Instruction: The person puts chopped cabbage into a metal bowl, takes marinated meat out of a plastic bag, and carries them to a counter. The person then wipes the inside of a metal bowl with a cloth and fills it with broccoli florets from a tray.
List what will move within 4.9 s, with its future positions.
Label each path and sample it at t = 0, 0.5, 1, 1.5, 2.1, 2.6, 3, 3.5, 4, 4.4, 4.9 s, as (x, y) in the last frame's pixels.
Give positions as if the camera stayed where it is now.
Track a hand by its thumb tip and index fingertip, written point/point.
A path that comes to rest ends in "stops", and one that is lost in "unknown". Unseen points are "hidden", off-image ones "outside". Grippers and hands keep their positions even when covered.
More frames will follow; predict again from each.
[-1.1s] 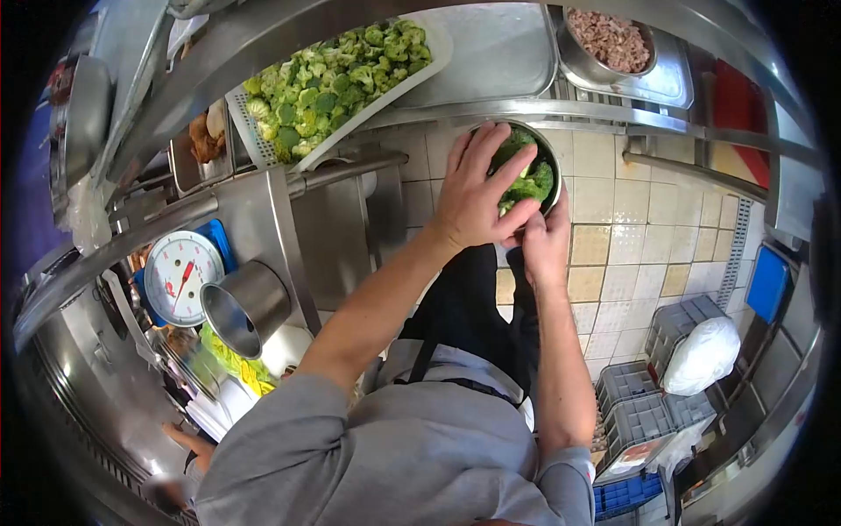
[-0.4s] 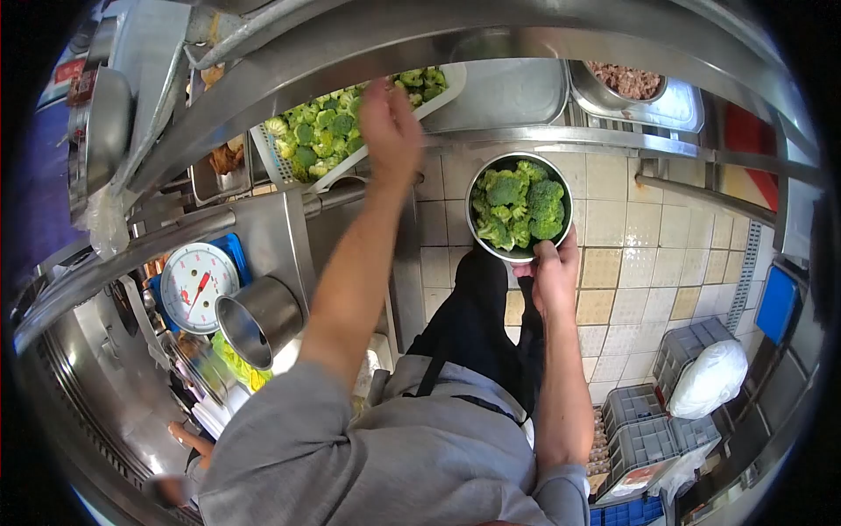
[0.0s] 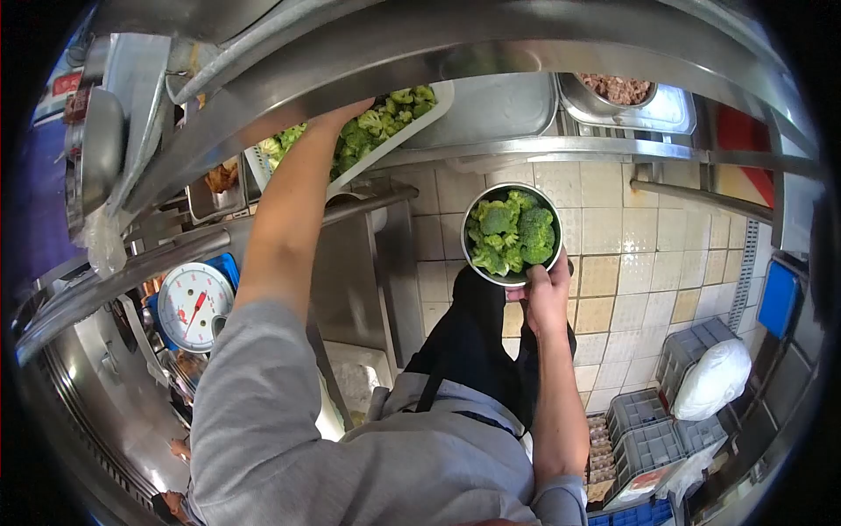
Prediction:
metal bowl of broccoli: (513, 234) (515, 232) (516, 232) (516, 230) (514, 235) (521, 238) (531, 250) (503, 261) (480, 270) (499, 279) (505, 278)
white plastic tray of broccoli: (357, 129) (357, 129) (357, 129) (357, 129) (357, 129) (357, 129) (357, 129) (357, 129) (357, 129) (343, 136) (337, 136)
handful of broccoli florets: hidden hidden hidden hidden hidden hidden (508, 266) (495, 311) hidden hidden hidden
right hand: (533, 271)/(544, 233) (538, 265)/(551, 230) (536, 265)/(549, 232) (536, 265)/(548, 231) (536, 266)/(551, 234) (542, 273)/(558, 239) (558, 290)/(580, 243) (539, 300)/(552, 237) (524, 303)/(526, 257) (535, 312)/(543, 267) (537, 311)/(549, 268)

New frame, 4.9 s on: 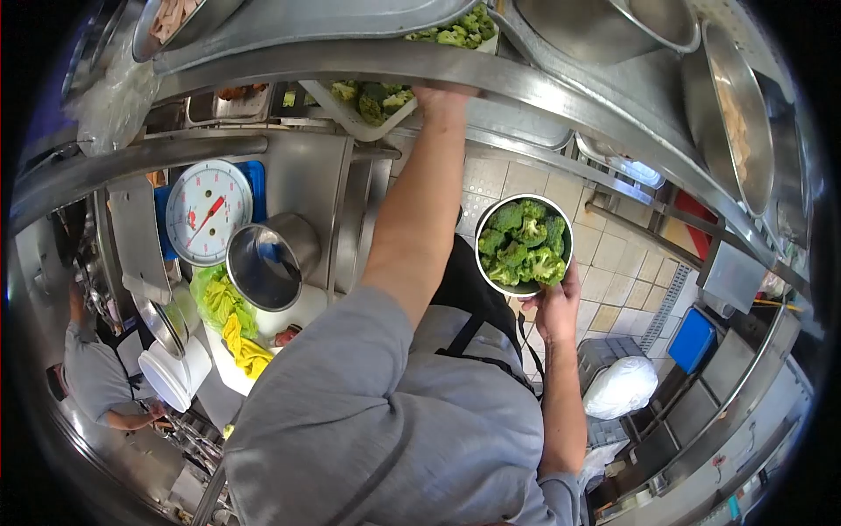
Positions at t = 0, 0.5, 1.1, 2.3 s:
metal bowl of broccoli: (524, 246) (535, 247) (531, 271) (312, 448)
white plastic tray of broccoli: (392, 87) (370, 101) (344, 71) (344, 71)
left hand: (416, 60)/(433, 44) (419, 63)/(435, 52) (458, 161)/(454, 147) (322, 490)/(304, 486)
right hand: (545, 273)/(555, 247) (554, 276)/(563, 251) (557, 289)/(566, 263) (323, 455)/(304, 438)

